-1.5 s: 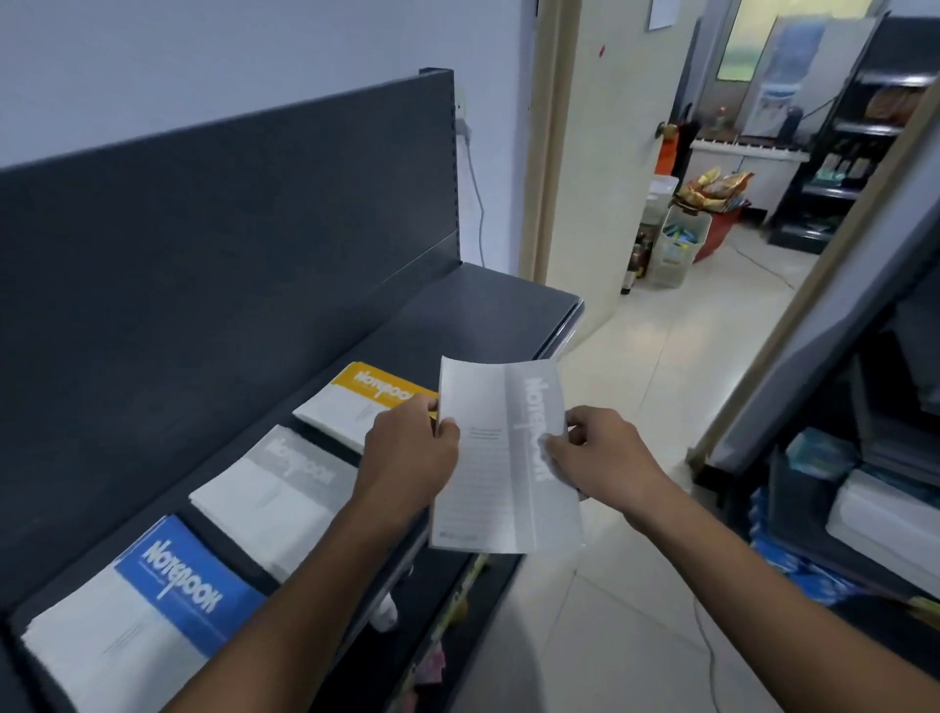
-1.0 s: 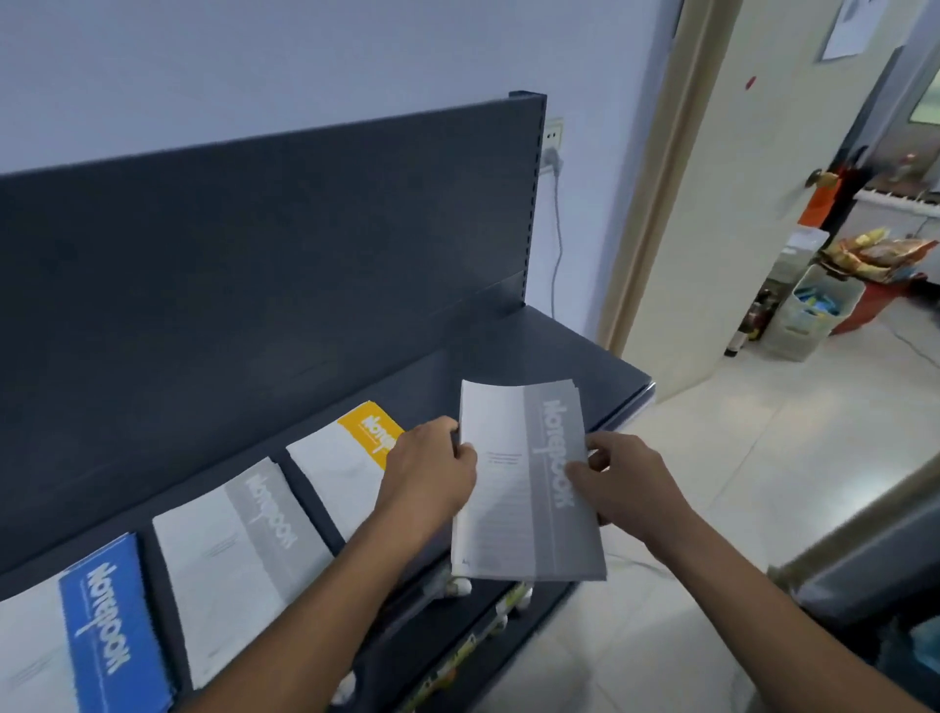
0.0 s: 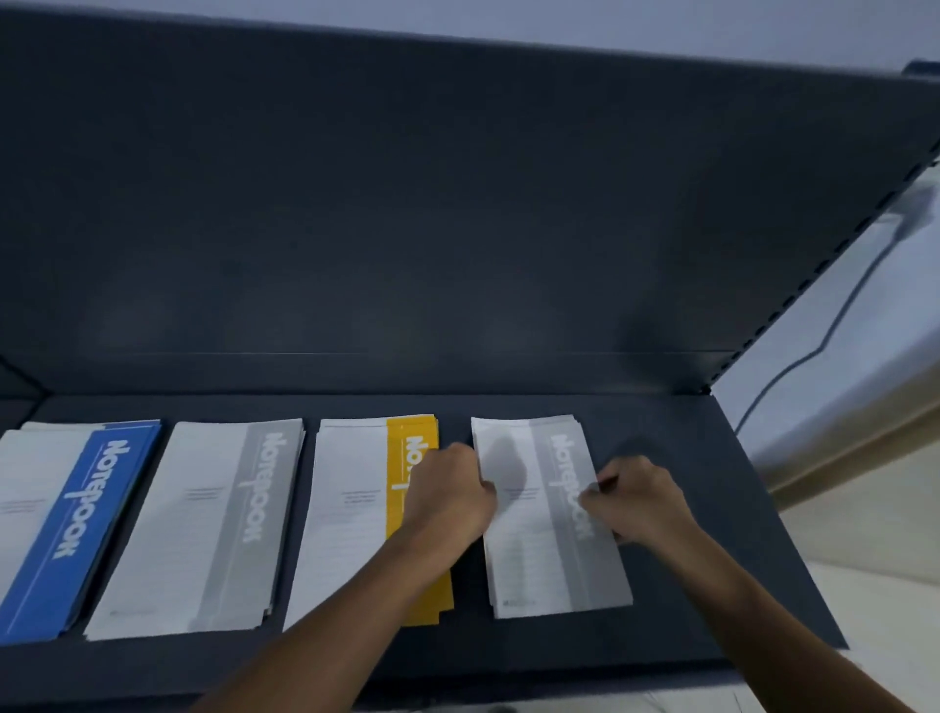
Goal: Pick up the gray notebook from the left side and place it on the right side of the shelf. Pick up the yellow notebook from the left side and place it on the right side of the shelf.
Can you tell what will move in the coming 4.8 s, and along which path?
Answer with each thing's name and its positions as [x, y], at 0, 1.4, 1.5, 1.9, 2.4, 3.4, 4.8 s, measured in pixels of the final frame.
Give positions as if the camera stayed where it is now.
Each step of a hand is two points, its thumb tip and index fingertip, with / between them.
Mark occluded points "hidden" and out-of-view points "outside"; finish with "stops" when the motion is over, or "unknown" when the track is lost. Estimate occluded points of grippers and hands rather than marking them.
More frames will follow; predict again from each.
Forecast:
gray notebook bunch: [545, 515] [486, 494] stops
left hand: [479, 478]/[472, 489] outside outside outside outside outside outside
right hand: [595, 500]/[610, 514] [66, 528]/[84, 505] outside outside outside outside outside

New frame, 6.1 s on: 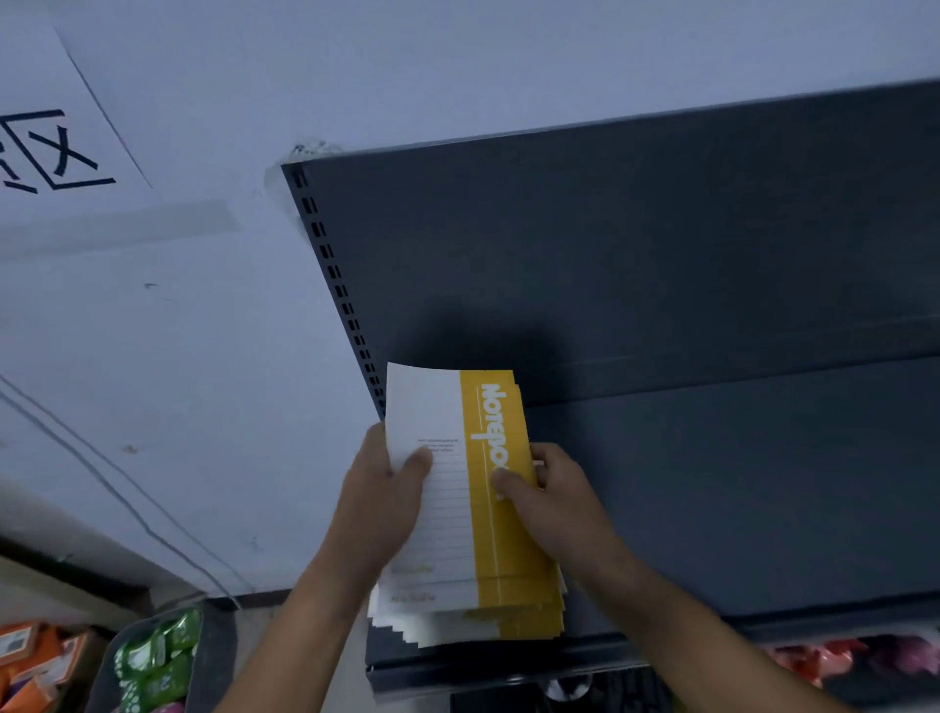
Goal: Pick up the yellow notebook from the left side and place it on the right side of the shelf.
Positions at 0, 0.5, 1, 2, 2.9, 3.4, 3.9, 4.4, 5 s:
yellow notebook bunch: [463, 485] [673, 499] outside outside outside outside outside outside outside
left hand: [421, 440]/[417, 420] [636, 442]/[617, 401] outside outside outside outside outside outside outside
right hand: [496, 462]/[512, 446] [717, 486]/[727, 481] outside outside outside outside outside outside outside

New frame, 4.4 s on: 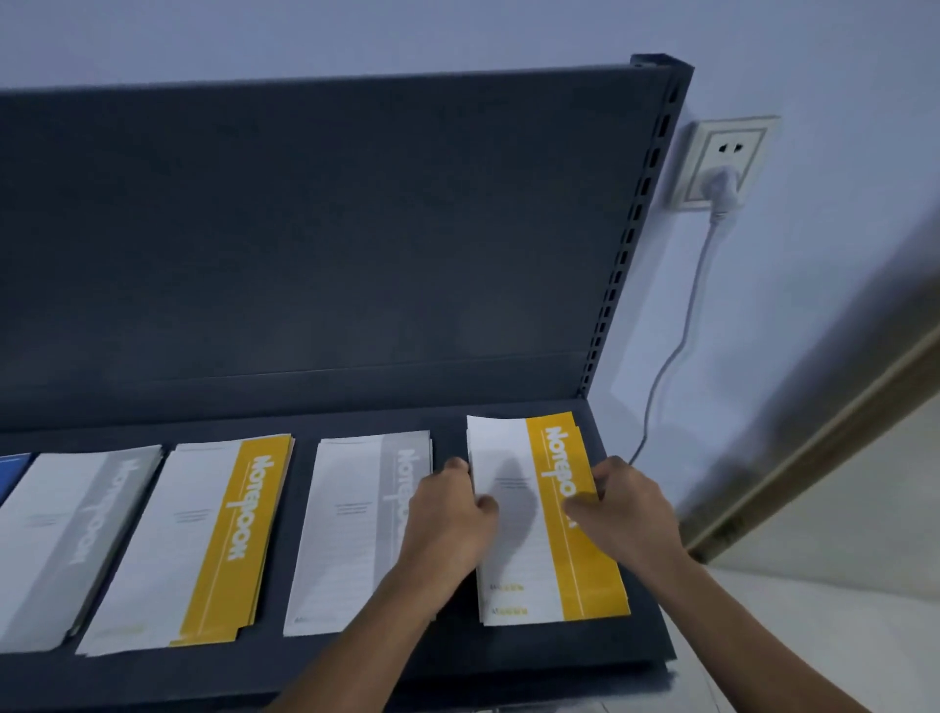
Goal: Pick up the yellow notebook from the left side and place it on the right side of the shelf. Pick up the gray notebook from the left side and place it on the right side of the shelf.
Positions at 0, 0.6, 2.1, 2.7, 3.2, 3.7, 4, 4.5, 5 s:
left hand: [483, 490]/[476, 479] [468, 491]/[472, 473] outside outside outside outside outside outside outside
right hand: [575, 503]/[583, 497] [573, 488]/[590, 485] outside outside outside outside outside outside outside

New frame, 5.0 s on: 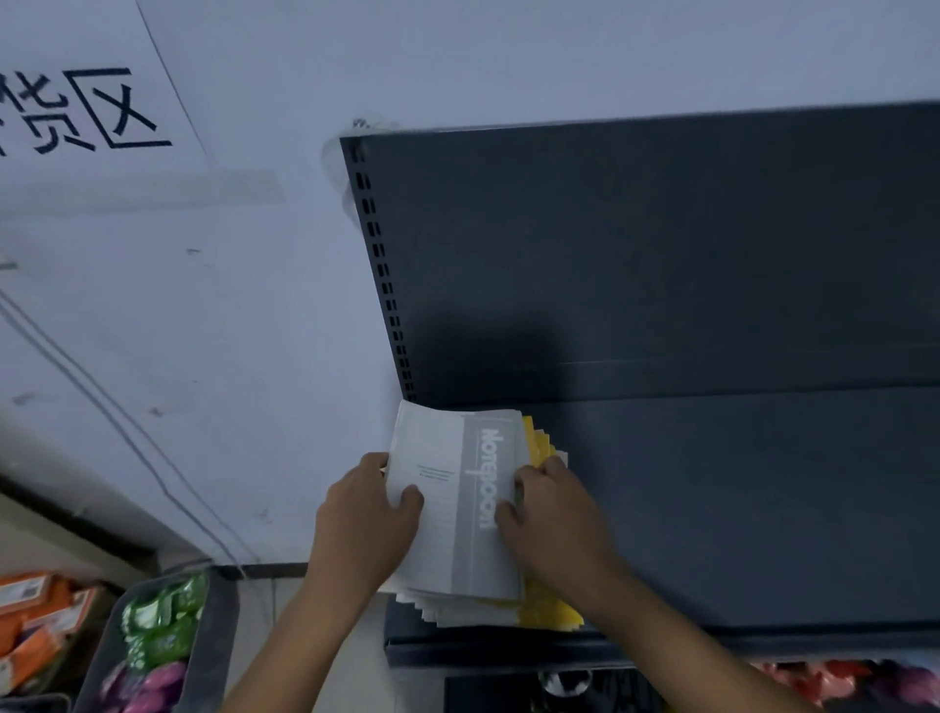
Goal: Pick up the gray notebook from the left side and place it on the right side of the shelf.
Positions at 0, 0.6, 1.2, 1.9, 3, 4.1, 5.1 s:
gray notebook bunch: [455, 500] [452, 499] [445, 507] [436, 504] [535, 476] outside outside
left hand: [407, 479]/[395, 459] [411, 479]/[396, 472] [412, 469]/[397, 494] [399, 473]/[391, 486] [496, 437]/[492, 416] outside outside
right hand: [503, 490]/[514, 497] [504, 493]/[511, 477] [505, 500]/[511, 490] [475, 505]/[483, 499] [572, 469]/[573, 454] outside outside

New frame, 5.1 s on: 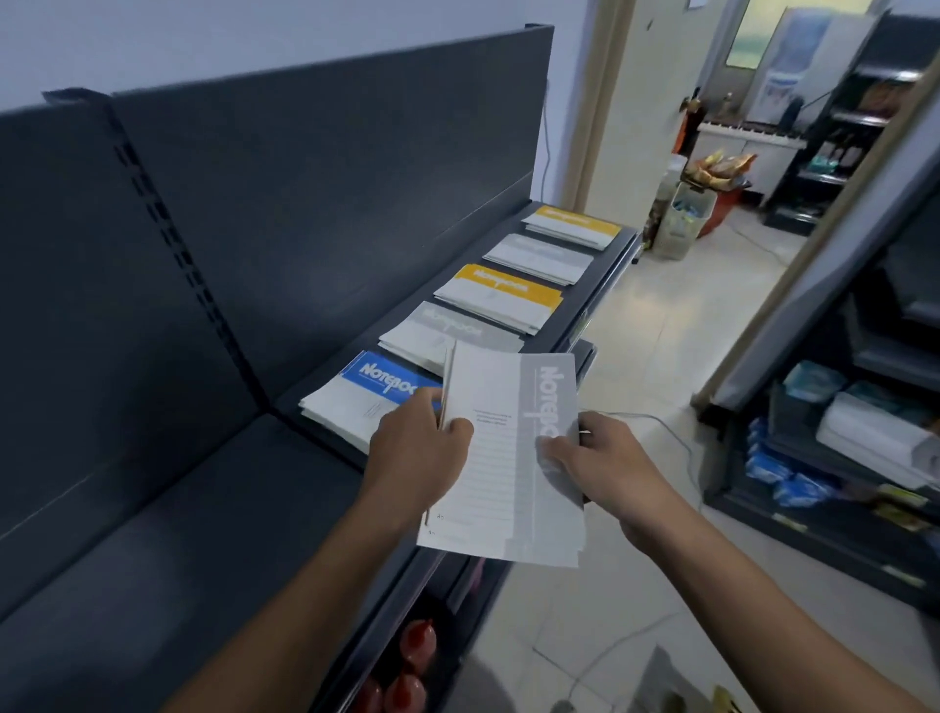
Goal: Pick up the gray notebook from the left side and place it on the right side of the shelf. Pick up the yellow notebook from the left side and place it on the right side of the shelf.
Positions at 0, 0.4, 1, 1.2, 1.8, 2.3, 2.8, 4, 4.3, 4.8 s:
gray notebook bunch: [505, 453] [596, 383] [537, 307] [509, 298] [458, 337] [458, 340] [450, 337] stops
left hand: [457, 413]/[455, 401] [562, 350]/[544, 341] [506, 290]/[489, 291] [463, 285]/[455, 296] [418, 340]/[414, 349] [425, 340]/[417, 352] [426, 329]/[421, 323] outside outside unknown
right hand: [547, 441]/[555, 453] [633, 365]/[629, 379] [566, 290]/[557, 295] [527, 276]/[520, 272] [468, 312]/[472, 311] [466, 310]/[461, 302] [457, 302]/[442, 292] outside outside unknown

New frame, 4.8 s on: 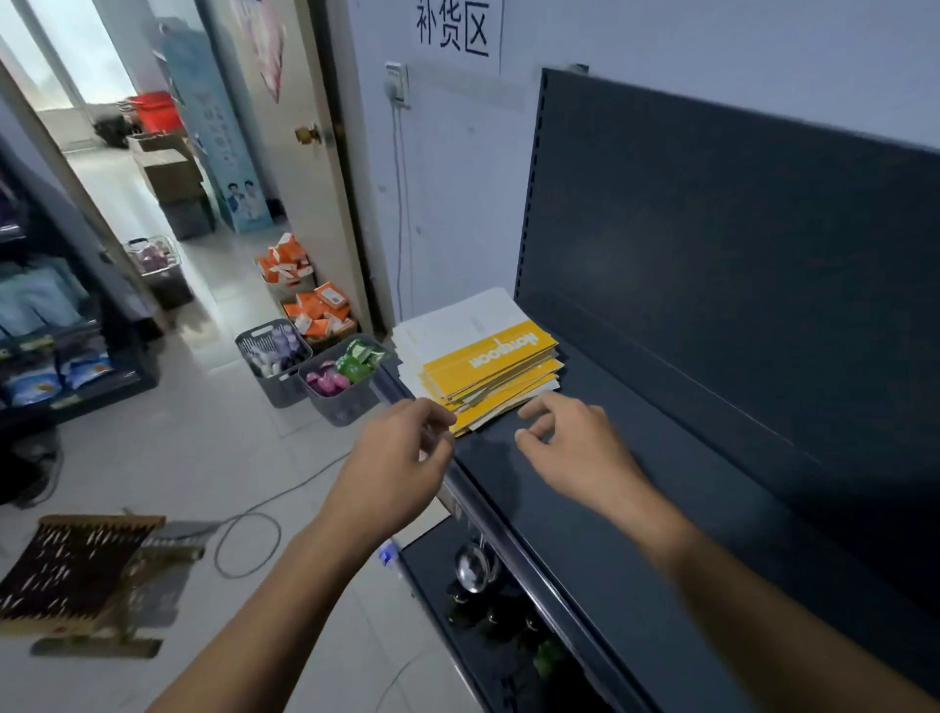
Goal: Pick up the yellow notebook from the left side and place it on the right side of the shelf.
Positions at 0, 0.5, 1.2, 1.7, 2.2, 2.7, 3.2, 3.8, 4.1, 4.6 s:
yellow notebook bunch: [473, 343] [473, 343] [471, 348] [453, 328] [440, 323] [452, 301] [532, 388] outside outside hidden
left hand: [447, 430]/[455, 421] [405, 366]/[415, 365] [467, 308]/[460, 295] [455, 295]/[446, 290] [452, 288]/[437, 291] [460, 254]/[455, 249] [545, 335]/[559, 323] [859, 690]/[913, 654] outside unknown
right hand: [521, 427]/[520, 418] [481, 393]/[485, 386] [502, 345]/[514, 359] [482, 323]/[497, 340] [465, 323]/[486, 326] [477, 322]/[493, 341] [556, 381]/[558, 398] outside outside unknown

